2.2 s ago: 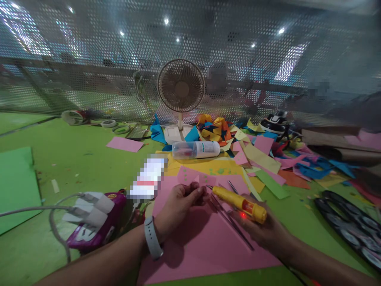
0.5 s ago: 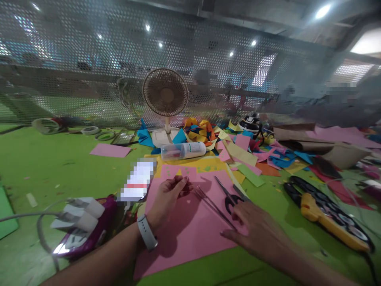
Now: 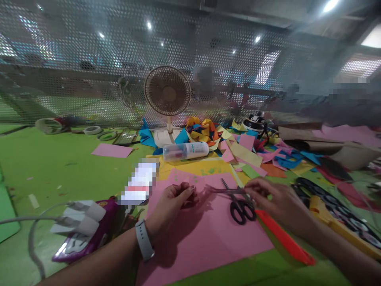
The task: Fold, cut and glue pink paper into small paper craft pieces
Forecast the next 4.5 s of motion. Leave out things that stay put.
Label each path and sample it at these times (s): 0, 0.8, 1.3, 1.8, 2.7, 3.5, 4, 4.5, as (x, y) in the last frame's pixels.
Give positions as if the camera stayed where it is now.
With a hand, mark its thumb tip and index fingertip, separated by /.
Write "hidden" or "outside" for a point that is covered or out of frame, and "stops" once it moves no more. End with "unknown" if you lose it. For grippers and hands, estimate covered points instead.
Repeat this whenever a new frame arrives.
metal tweezers: (233, 191) (228, 166) (227, 165) (234, 169) (232, 171) (232, 171) (230, 175) (229, 174)
right hand: (247, 191)/(247, 192) (220, 170)/(216, 175) (219, 168)/(215, 175) (219, 167)/(219, 172) (219, 169)/(219, 170) (218, 170)/(218, 172) (217, 175)/(216, 177) (217, 175)/(215, 176)

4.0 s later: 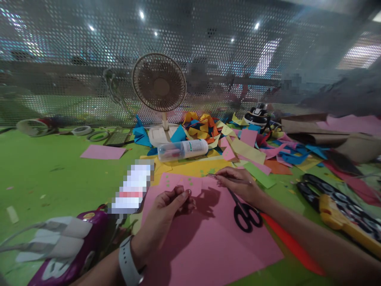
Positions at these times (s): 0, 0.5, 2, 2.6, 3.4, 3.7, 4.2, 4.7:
metal tweezers: (232, 178) (232, 177) (233, 180) (234, 177) (235, 214) stops
left hand: (192, 193)/(189, 195) (192, 193)/(190, 195) (192, 193)/(189, 196) (192, 193)/(189, 195) (193, 194)/(194, 200) (193, 195)/(197, 202) stops
right hand: (218, 177)/(216, 178) (218, 177)/(216, 177) (218, 179)/(214, 179) (219, 174)/(216, 172) (220, 208)/(208, 201) stops

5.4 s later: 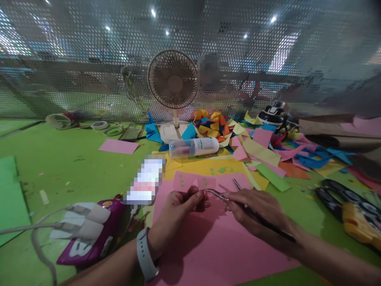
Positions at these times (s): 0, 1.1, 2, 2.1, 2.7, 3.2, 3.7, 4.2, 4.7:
metal tweezers: (250, 212) (250, 196) (252, 199) (252, 199) (252, 200) (251, 200) (253, 205) (252, 203) (268, 167)
small pink card with green decorations: (194, 180) (201, 187) (201, 189) (201, 189) (201, 189) (201, 190) (198, 192) (199, 192) (226, 151)
tiny pink paper piece: (206, 193) (213, 202) (213, 203) (213, 203) (213, 206) (213, 207) hidden hidden hidden
left hand: (207, 191)/(208, 202) (214, 203)/(213, 210) (214, 203)/(212, 212) (214, 204)/(211, 212) (214, 205)/(213, 212) (214, 206)/(213, 214) (215, 206)/(213, 211) (220, 212)/(215, 212) (208, 195)/(207, 186)
right hand: (232, 206)/(221, 199) (224, 195)/(221, 194) (225, 197)/(221, 195) (225, 197)/(221, 196) (227, 197)/(221, 196) (227, 198)/(222, 197) (224, 203)/(219, 201) (224, 201)/(221, 202) (243, 162)/(238, 162)

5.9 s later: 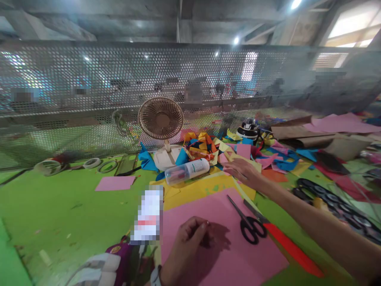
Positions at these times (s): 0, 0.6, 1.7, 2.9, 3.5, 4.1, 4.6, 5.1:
metal tweezers: (235, 161) (257, 187) (267, 191) stops
large pink paper sheet: (219, 242) (219, 242) (216, 241) (218, 243) (221, 241) (221, 242) (214, 238) (207, 231)
left hand: (208, 222)/(210, 231) (225, 246)/(229, 234) outside/(238, 235) outside/(237, 240) (233, 277)/(237, 284) (210, 256)/(213, 243) outside/(244, 259) outside/(235, 255)
right hand: (228, 171)/(222, 167) (270, 191)/(253, 186) (277, 267)/(256, 259) (265, 257)/(262, 259) outside/(260, 262) (244, 219)/(252, 224) (231, 221)/(224, 209) (245, 284)/(225, 238)

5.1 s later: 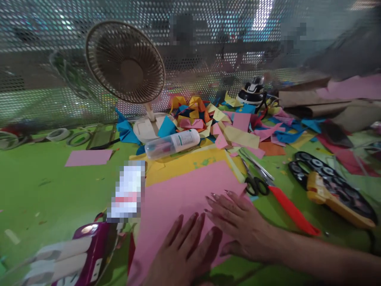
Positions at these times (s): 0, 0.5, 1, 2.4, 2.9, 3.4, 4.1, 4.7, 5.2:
large pink paper sheet: (188, 213) (189, 202) (188, 204) (189, 197) (192, 197) (194, 205) (195, 202) (194, 200) (194, 206)
left hand: outside/(216, 234) (193, 249)/(203, 227) (183, 244)/(207, 231) unknown
right hand: (223, 257)/(207, 217) (222, 253)/(206, 210) (221, 256)/(204, 212) (220, 251)/(203, 210) (231, 241)/(213, 197) (239, 203)/(232, 179) (239, 173)/(230, 168) (235, 177)/(231, 175) (235, 184)/(235, 182)

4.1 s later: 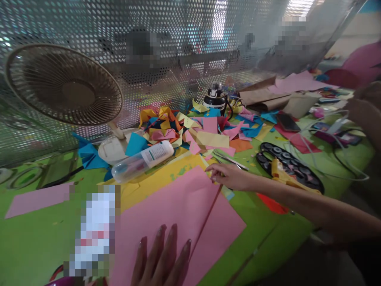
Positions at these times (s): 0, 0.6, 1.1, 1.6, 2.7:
large pink paper sheet: (176, 220) (174, 218) (176, 224) (177, 232) (177, 231)
right hand: (214, 178)/(206, 175) (212, 182)/(209, 181) (212, 190)/(213, 187) (211, 196)/(218, 192) (210, 195)/(218, 190)

